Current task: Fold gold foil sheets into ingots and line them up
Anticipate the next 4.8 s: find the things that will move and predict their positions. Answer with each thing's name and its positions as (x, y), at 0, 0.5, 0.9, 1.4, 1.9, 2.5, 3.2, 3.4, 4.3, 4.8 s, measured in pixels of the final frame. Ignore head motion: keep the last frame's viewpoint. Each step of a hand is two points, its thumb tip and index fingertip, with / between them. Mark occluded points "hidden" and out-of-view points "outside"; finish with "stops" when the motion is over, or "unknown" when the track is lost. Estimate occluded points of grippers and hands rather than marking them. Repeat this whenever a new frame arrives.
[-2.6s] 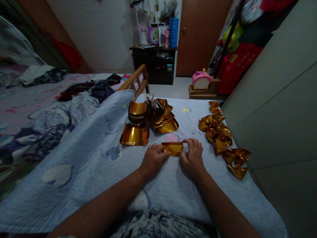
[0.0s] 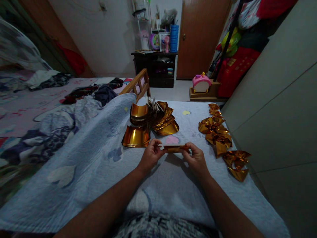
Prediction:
gold foil sheet with white backing: (174, 149) (171, 148) (167, 144) (174, 151) (176, 151) (172, 149) stops
left hand: (166, 150)/(162, 147) (176, 166)/(176, 155) (169, 150)/(172, 150) (173, 151)/(172, 147) (170, 151)/(173, 152) (167, 150)/(170, 148) (169, 151)/(171, 149) (170, 152)/(171, 148) stops
right hand: (182, 149)/(183, 152) (180, 155)/(177, 154) (171, 161)/(170, 153) (183, 147)/(182, 149) (182, 146)/(186, 142) (185, 152)/(180, 146) (179, 154)/(177, 154) (178, 158)/(175, 153) (178, 159)/(175, 152) (177, 163)/(172, 156)

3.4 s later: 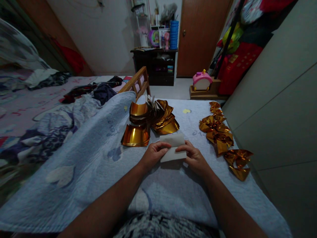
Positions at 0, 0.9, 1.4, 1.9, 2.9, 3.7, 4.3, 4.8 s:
left hand: (170, 151)/(171, 147) (171, 154)/(171, 146) (170, 153)/(171, 146) (171, 151)/(171, 145) (172, 157)/(173, 147) (171, 149)/(166, 138) (173, 150)/(166, 136) (173, 152)/(168, 139)
right hand: (178, 157)/(176, 152) (179, 158)/(175, 151) (178, 162)/(173, 155) (178, 160)/(173, 154) (180, 148)/(183, 150) (178, 149)/(178, 144) (181, 148)/(181, 151) (180, 150)/(181, 152)

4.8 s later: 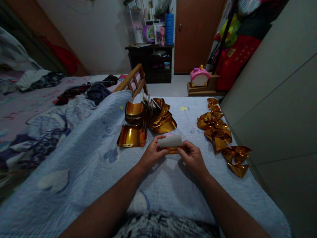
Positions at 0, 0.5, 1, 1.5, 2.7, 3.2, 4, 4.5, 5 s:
left hand: (170, 151)/(166, 138) (171, 151)/(165, 136) (170, 151)/(165, 136) (169, 149)/(164, 140) (167, 147)/(167, 145) (166, 149)/(165, 145) (170, 151)/(174, 152) (168, 151)/(172, 149) (168, 153)/(172, 149)
right hand: (177, 149)/(179, 151) (178, 150)/(178, 151) (178, 149)/(179, 151) (179, 147)/(180, 149) (180, 146)/(178, 148) (181, 147)/(180, 148) (179, 146)/(177, 148) (172, 149)/(176, 148) (171, 151)/(177, 148)

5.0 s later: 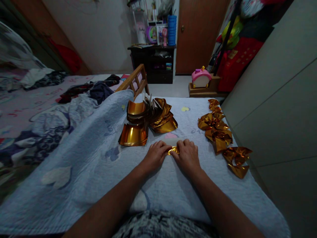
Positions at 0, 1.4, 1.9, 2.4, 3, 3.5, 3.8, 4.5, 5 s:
left hand: (168, 153)/(172, 149) (171, 159)/(174, 155) (159, 161)/(164, 157) (166, 150)/(164, 134) (166, 145)/(167, 133) (166, 143)/(169, 134) (170, 151)/(173, 153) (173, 155)/(174, 155) (173, 154)/(173, 155)
right hand: (172, 151)/(178, 148) (175, 152)/(172, 152) (176, 151)/(173, 153) (177, 150)/(174, 152) (183, 153)/(177, 149) (176, 154)/(174, 155) (178, 158)/(173, 157) (177, 154)/(176, 156) (177, 152)/(178, 154)

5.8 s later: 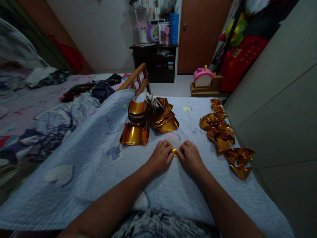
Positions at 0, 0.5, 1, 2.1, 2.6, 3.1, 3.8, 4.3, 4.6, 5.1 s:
left hand: (173, 153)/(173, 155) (173, 154)/(174, 154) (175, 154)/(177, 154) (175, 155)/(178, 152) (175, 155)/(179, 152) (173, 154)/(172, 136) (173, 149)/(171, 135) (167, 158)/(173, 138) (166, 156)/(176, 147) (173, 156)/(177, 150)
right hand: (178, 151)/(179, 153) (178, 151)/(179, 153) (178, 151)/(179, 152) (179, 153)/(182, 148) (183, 152)/(184, 146) (180, 153)/(182, 148) (178, 150)/(181, 140) (181, 146)/(184, 136) (181, 146)/(185, 136) (183, 147)/(182, 137)

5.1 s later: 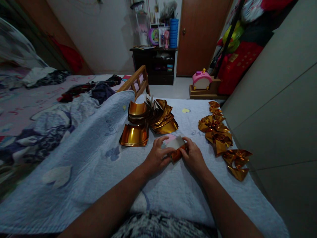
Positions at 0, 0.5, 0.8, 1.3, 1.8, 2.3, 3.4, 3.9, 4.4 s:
left hand: (172, 157)/(176, 152) (176, 161)/(177, 161) (176, 161)/(178, 161) (176, 160)/(175, 160) (175, 162)/(174, 161) (173, 160)/(172, 161) (171, 159)/(171, 159) (171, 155)/(171, 157) (173, 158)/(171, 156)
right hand: (182, 149)/(181, 139) (182, 149)/(180, 150) (181, 153)/(178, 154) (179, 161)/(177, 158) (178, 161)/(175, 160) (177, 158)/(176, 159) stops

